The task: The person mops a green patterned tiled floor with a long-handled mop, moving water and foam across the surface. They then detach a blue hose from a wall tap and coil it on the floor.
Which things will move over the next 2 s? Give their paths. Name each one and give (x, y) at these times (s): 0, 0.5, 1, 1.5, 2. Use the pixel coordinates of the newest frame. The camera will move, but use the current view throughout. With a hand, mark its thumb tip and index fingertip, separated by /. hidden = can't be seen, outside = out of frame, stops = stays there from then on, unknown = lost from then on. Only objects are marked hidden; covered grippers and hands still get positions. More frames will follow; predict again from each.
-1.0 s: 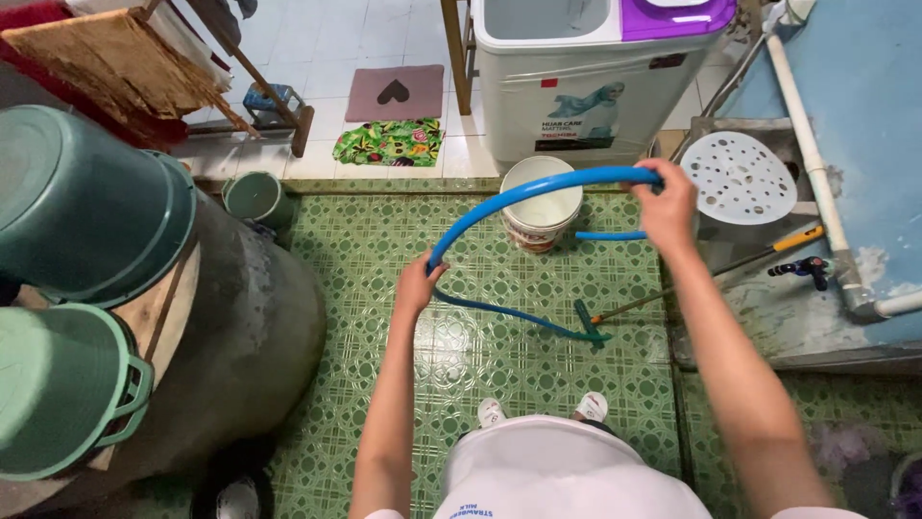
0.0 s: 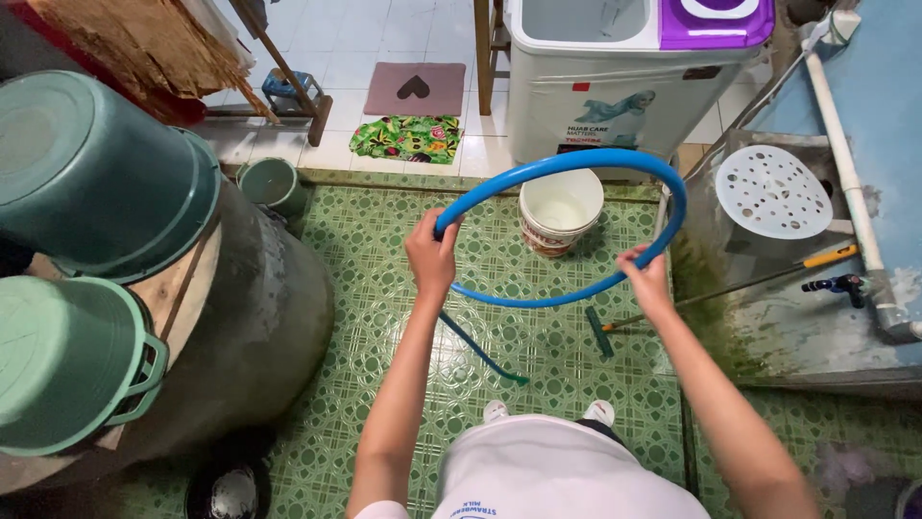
blue hose: (511, 176) (485, 173) (474, 145) (503, 146) (514, 162)
left hand: (455, 219)/(450, 217) (434, 223)/(429, 220) (411, 204)/(403, 201) (443, 200)/(438, 184) (437, 286)/(427, 289)
right hand: (621, 258)/(638, 245) (595, 262)/(602, 253) (609, 252)/(611, 253) (689, 206)/(681, 215) (683, 202)/(675, 209)

